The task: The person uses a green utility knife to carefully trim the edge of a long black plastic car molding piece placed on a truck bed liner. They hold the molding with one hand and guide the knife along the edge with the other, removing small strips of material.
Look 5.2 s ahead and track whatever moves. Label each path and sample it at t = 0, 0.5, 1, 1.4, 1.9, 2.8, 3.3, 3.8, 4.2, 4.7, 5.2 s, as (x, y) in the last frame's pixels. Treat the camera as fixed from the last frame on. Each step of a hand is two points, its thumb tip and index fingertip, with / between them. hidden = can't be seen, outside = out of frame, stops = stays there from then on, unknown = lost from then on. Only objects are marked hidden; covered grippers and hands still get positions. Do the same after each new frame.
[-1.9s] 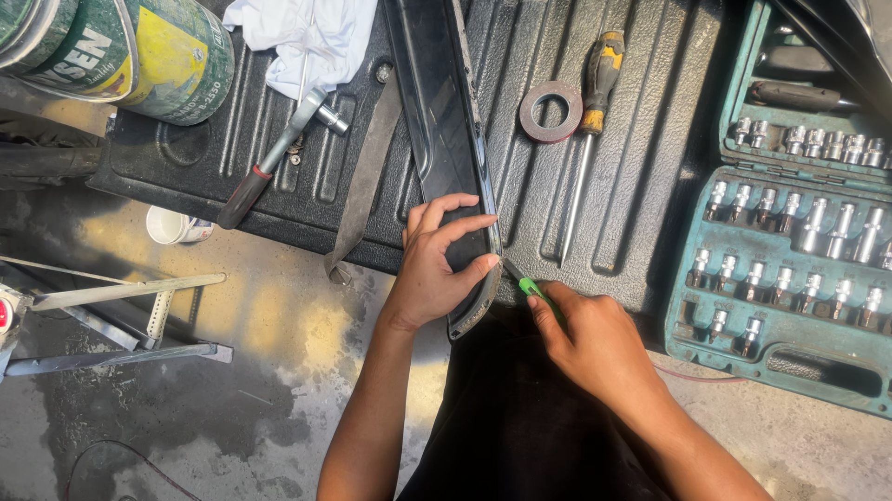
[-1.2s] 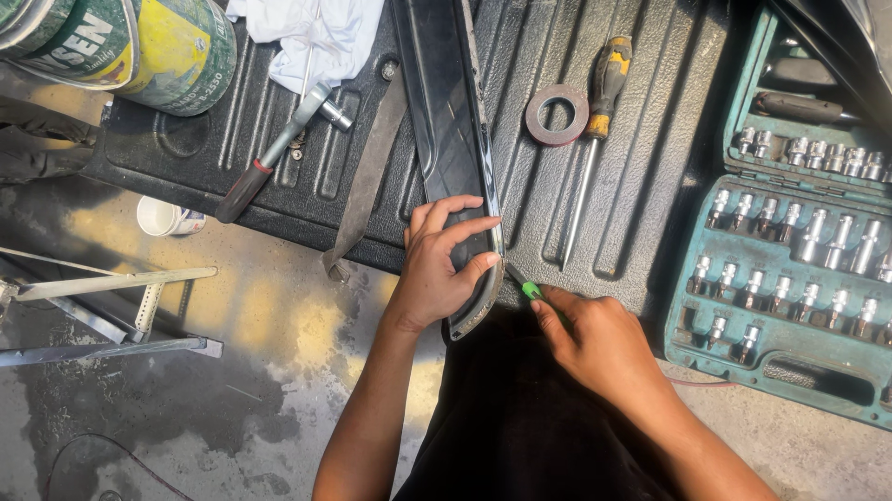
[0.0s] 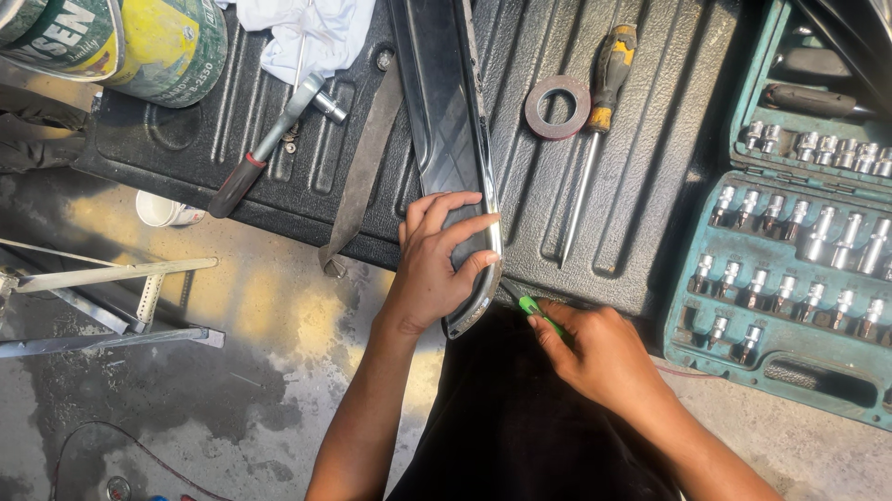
green utility knife: (530, 306) (528, 313) (526, 317) (526, 320) (527, 320) (564, 300) (555, 296) (543, 300) (544, 296) (543, 299) (518, 305)
long black plastic car molding: (445, 121) (445, 120) (445, 120) (443, 121) (450, 119) (451, 121) (442, 115) (441, 116) (439, 114) (433, 113) (415, 88)
left hand: (500, 259)/(499, 221) (497, 258)/(501, 225) (497, 255)/(499, 223) (498, 255)/(500, 223) (500, 259)/(503, 227) (527, 285)/(471, 276) (505, 254)/(478, 265) (495, 260)/(475, 265) (495, 264)/(475, 270) (489, 268)/(475, 276) (454, 272)/(442, 279)
right hand: (535, 325)/(536, 301) (534, 331)/(534, 308) (530, 333)/(531, 313) (528, 337)/(532, 313) (531, 344)/(527, 321) (566, 314)/(553, 309) (560, 311)/(543, 305) (545, 312)/(535, 306) (547, 312)/(537, 306) (545, 314)/(538, 305) (520, 320)/(517, 308)

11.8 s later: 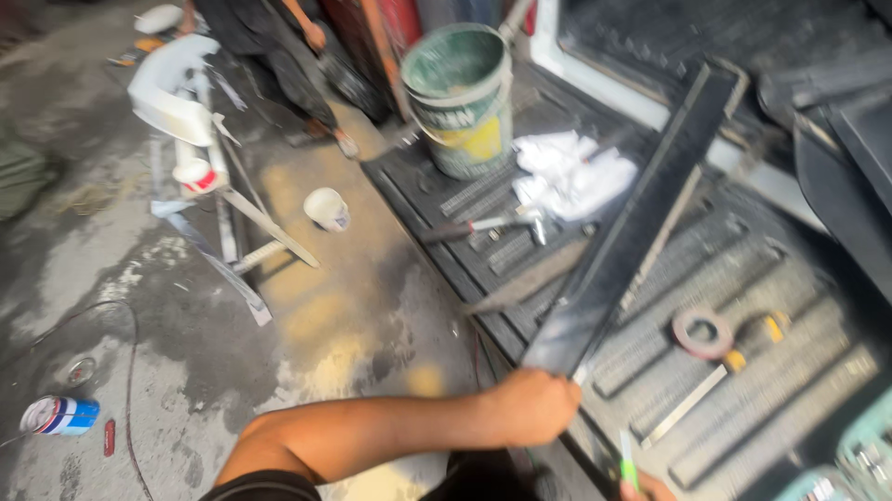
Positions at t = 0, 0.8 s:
green utility knife: (629, 470) (598, 476)
long black plastic car molding: (638, 223) (612, 246)
left hand: (556, 412)/(556, 402) (554, 396)/(524, 391)
right hand: (614, 459)/(611, 450) (596, 492)/(587, 475)

